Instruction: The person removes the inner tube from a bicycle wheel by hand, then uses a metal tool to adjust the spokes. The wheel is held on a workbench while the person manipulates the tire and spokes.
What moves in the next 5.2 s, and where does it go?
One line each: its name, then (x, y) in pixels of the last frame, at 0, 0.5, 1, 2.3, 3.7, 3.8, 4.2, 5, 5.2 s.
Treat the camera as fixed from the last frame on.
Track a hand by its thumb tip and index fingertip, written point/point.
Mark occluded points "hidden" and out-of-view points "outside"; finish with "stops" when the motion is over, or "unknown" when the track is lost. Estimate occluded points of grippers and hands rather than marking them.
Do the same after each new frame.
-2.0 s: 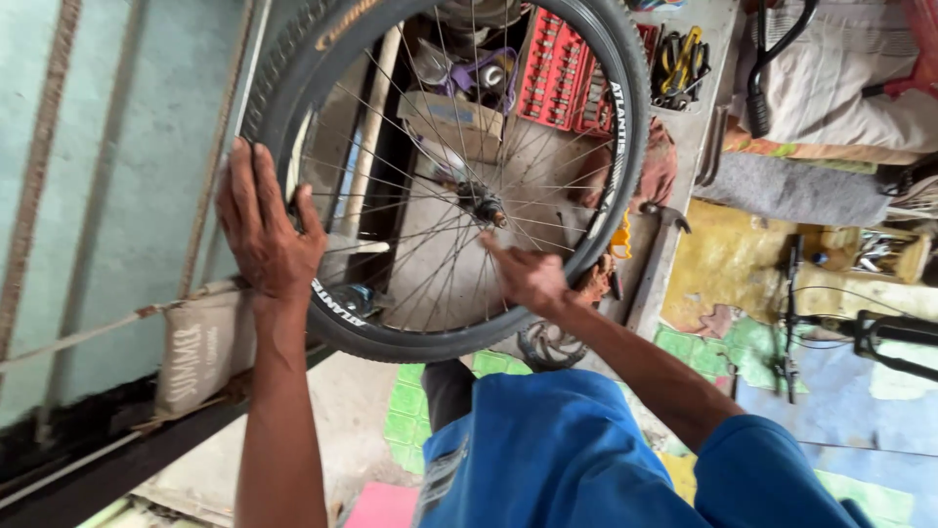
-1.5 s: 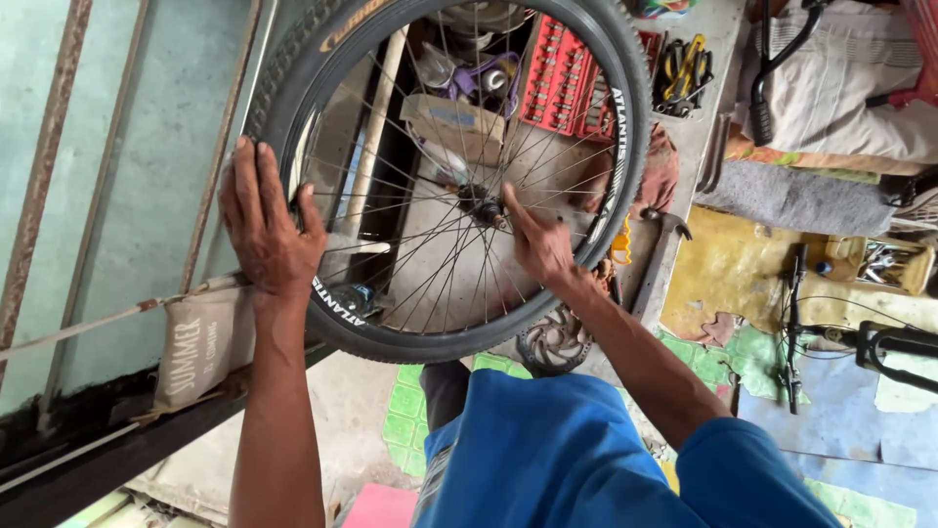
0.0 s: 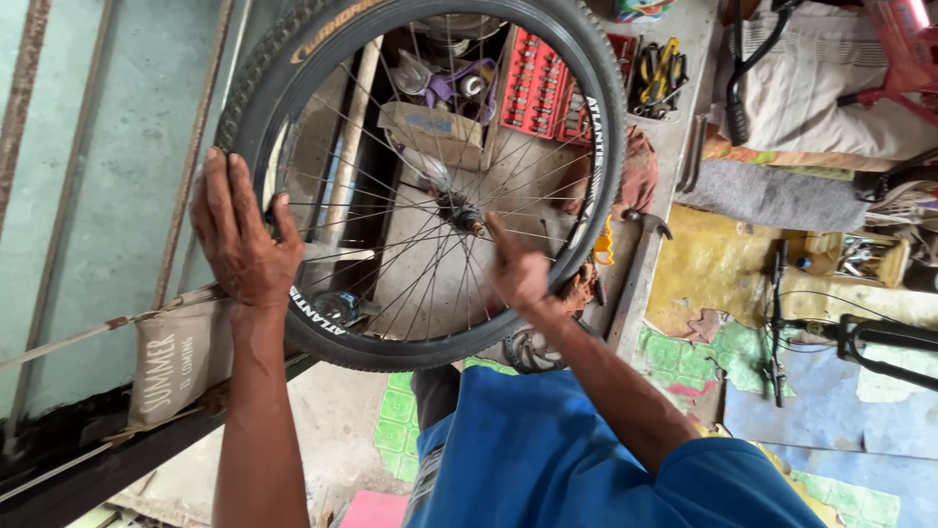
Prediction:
left hand: (279, 193)/(235, 156) (280, 191)/(235, 155) (274, 192)/(228, 156) (266, 195)/(216, 161) (278, 192)/(233, 154) (282, 193)/(239, 153) (290, 191)/(248, 150) stops
right hand: (499, 245)/(490, 220) (509, 241)/(504, 207) (505, 261)/(495, 228) (481, 238)/(483, 209) (503, 213)/(485, 184) (510, 211)/(486, 187) (519, 240)/(504, 211) (469, 291)/(462, 258) (458, 247)/(457, 213)

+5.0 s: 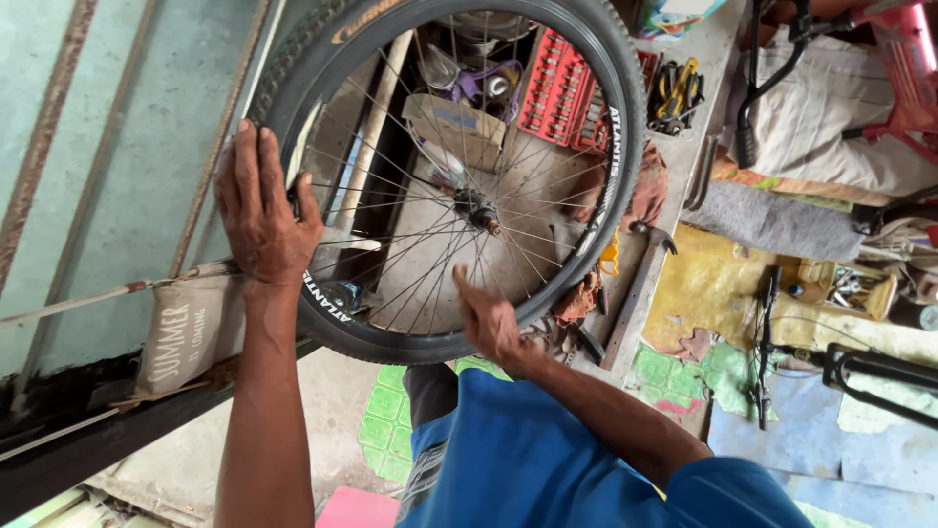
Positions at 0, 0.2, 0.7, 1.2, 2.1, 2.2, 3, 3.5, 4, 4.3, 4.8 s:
bicycle wheel with black tire: (454, 182) (460, 184) (455, 179) (457, 177) (448, 186) (440, 182) (457, 226) (474, 227) (490, 213) stops
small orange-brown rag: (577, 301) (577, 301) (577, 301) (577, 301) (577, 301) (577, 301) (585, 297) (577, 284) (579, 233) (611, 271) (510, 286)
left hand: (304, 173)/(267, 128) (307, 172)/(268, 128) (400, 174)/(379, 129) (436, 182)/(403, 139) (358, 94)/(309, 33) (342, 76)/(286, 14) (342, 144)/(303, 94) (427, 142)/(363, 95) (499, 80)/(438, 21) (536, 68)/(476, 8) (587, 55)/outside
right hand: (471, 291)/(466, 258) (462, 246)/(465, 212) (442, 234)/(437, 199) (479, 234)/(469, 204) (563, 242)/(562, 215) (577, 275)/(578, 253) (540, 305)/(560, 269) (551, 273)/(561, 266) (508, 213)/(510, 208) (525, 224)/(524, 209) (535, 212)/(540, 203)

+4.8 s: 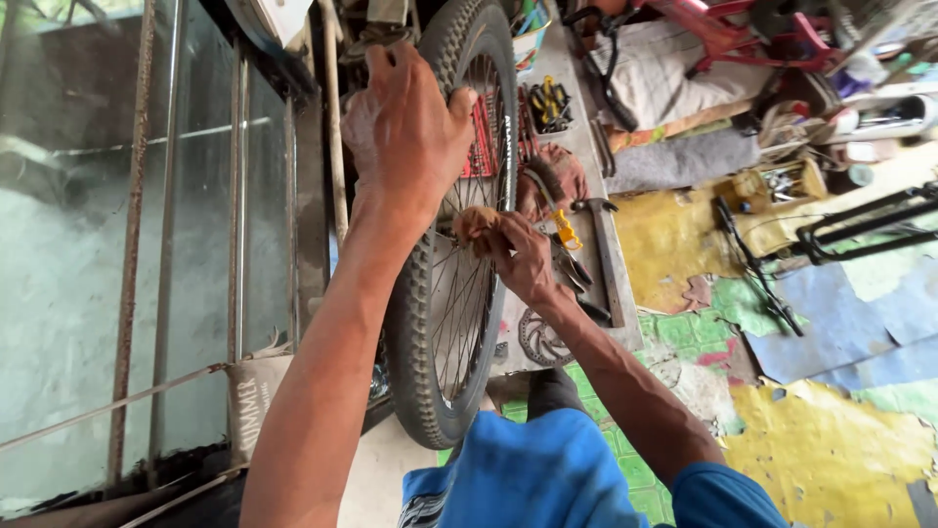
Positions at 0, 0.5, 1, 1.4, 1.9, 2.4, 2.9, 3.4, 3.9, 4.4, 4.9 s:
bicycle wheel with black tire: (451, 227) (455, 239) (456, 239) (454, 240) (455, 238) (448, 232) (447, 230) (427, 234) (426, 239) (413, 248) (406, 251)
small orange-brown rag: (475, 227) (474, 170) (509, 155) (509, 199) (507, 204) (454, 303) (513, 299) (504, 268) (496, 249) (480, 247) (478, 238)
left hand: (464, 94)/(406, 64) (475, 106)/(426, 88) (458, 106)/(407, 84) (449, 117)/(396, 95) (464, 118)/(410, 98) (439, 109)/(384, 87) (397, 125)/(346, 113) (366, 138)/(314, 132) (351, 169)/(298, 163) (325, 202)/(271, 204) (308, 185)/(266, 198)
right hand: (493, 232)/(494, 223) (487, 159)/(483, 131) (501, 148)/(500, 139) (492, 189)/(484, 181) (496, 200)/(497, 195) (467, 292)/(459, 279) (485, 324)/(472, 321) (464, 283)/(462, 281) (462, 270)/(462, 277) (457, 277)/(462, 276) (460, 278)/(440, 276)

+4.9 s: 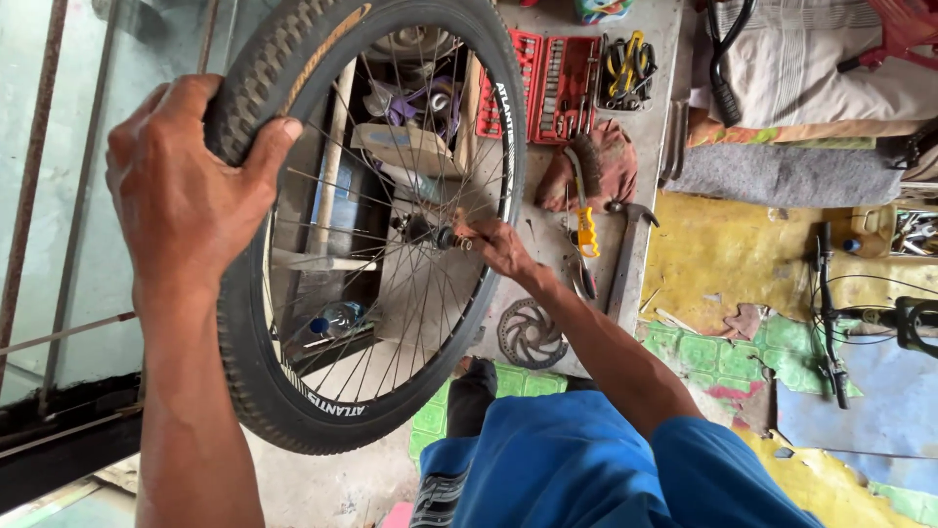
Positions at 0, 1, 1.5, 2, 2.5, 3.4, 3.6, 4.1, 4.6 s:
bicycle wheel with black tire: (384, 220) (384, 221) (389, 223) (394, 224) (397, 224) (398, 226) (399, 229) (400, 227) (407, 225)
small orange-brown rag: (466, 227) (500, 251) (472, 247) (484, 229) (484, 231) (481, 276) (466, 264) (459, 261) (479, 286)
left hand: (287, 129)/(240, 134) (292, 123)/(235, 114) (298, 122)/(239, 91) (311, 113)/(252, 90) (309, 122)/(250, 87) (315, 108)/(263, 54) (309, 110)/(260, 60) (319, 112)/(264, 58) (332, 105)/(265, 50)
right hand: (473, 238)/(454, 230) (506, 245)/(490, 235) (466, 261)/(462, 253) (489, 244)/(480, 234) (482, 232)/(470, 225) (477, 265)/(480, 267) (460, 262)/(456, 271) (462, 267)/(454, 266) (485, 288)/(480, 289)

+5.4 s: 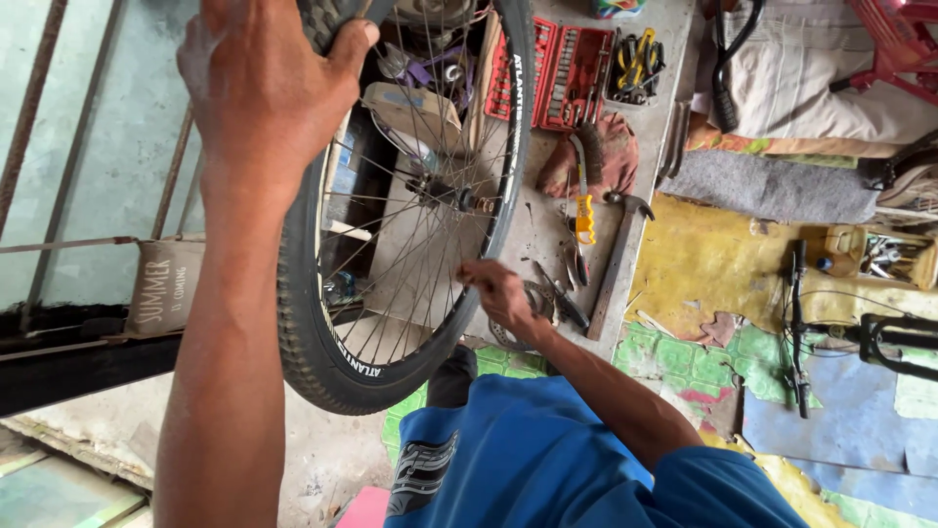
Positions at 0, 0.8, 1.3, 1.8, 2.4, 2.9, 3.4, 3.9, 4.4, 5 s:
bicycle wheel with black tire: (413, 185) (411, 187) (413, 185) (415, 190) (415, 188) (417, 187) (423, 188) (425, 188) (428, 192) (434, 185)
small orange-brown rag: (469, 274) (450, 249) (447, 285) (438, 247) (452, 307) (413, 313) (428, 281) (436, 245) (435, 247) (453, 222)
left hand: (355, 36)/outside (359, 32)/outside (362, 30)/outside (362, 37)/outside (354, 29)/outside (375, 29)/outside (387, 37)/outside (385, 32)/outside (397, 39)/outside (426, 31)/outside
right hand: (472, 273)/(461, 267) (462, 242)/(450, 245) (451, 282)/(440, 282) (439, 264)/(436, 269) (453, 312)/(444, 312) (423, 330)/(409, 325) (431, 270)/(420, 291) (430, 259)/(424, 255) (435, 258)/(428, 262) (461, 237)/(449, 227)

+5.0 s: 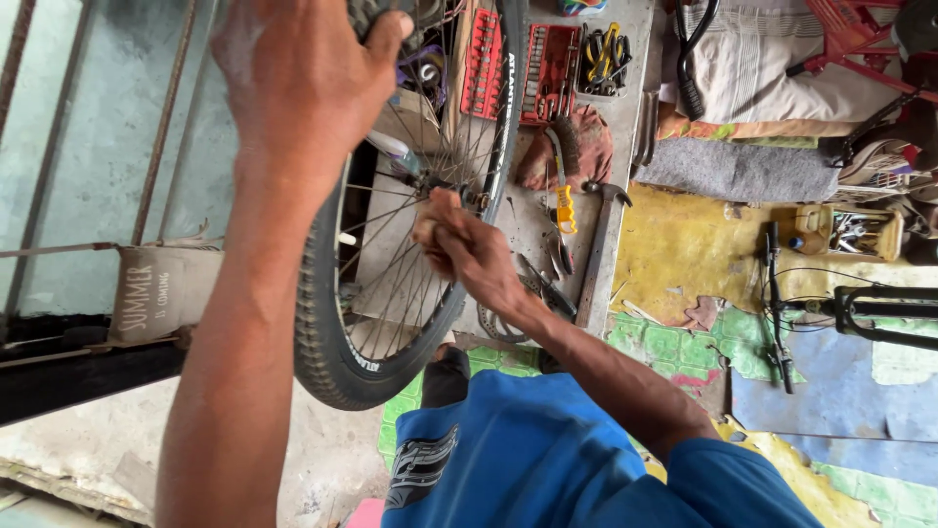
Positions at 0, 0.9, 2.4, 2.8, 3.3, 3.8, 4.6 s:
small orange-brown rag: (437, 220) (456, 199) (409, 143) (450, 91) (491, 77) (500, 143) (566, 112)
left hand: (399, 28)/outside (445, 14)/outside (404, 33)/outside (399, 40)/(336, 8) (392, 89)/(327, 41) (380, 86)/(321, 38) (405, 110)/(352, 36)
right hand: (446, 235)/(433, 225) (472, 212)/(453, 193) (415, 197)/(403, 179) (456, 120)/(449, 105) (493, 100)/(483, 107) (503, 130)/(490, 145) (563, 106)/(553, 105)

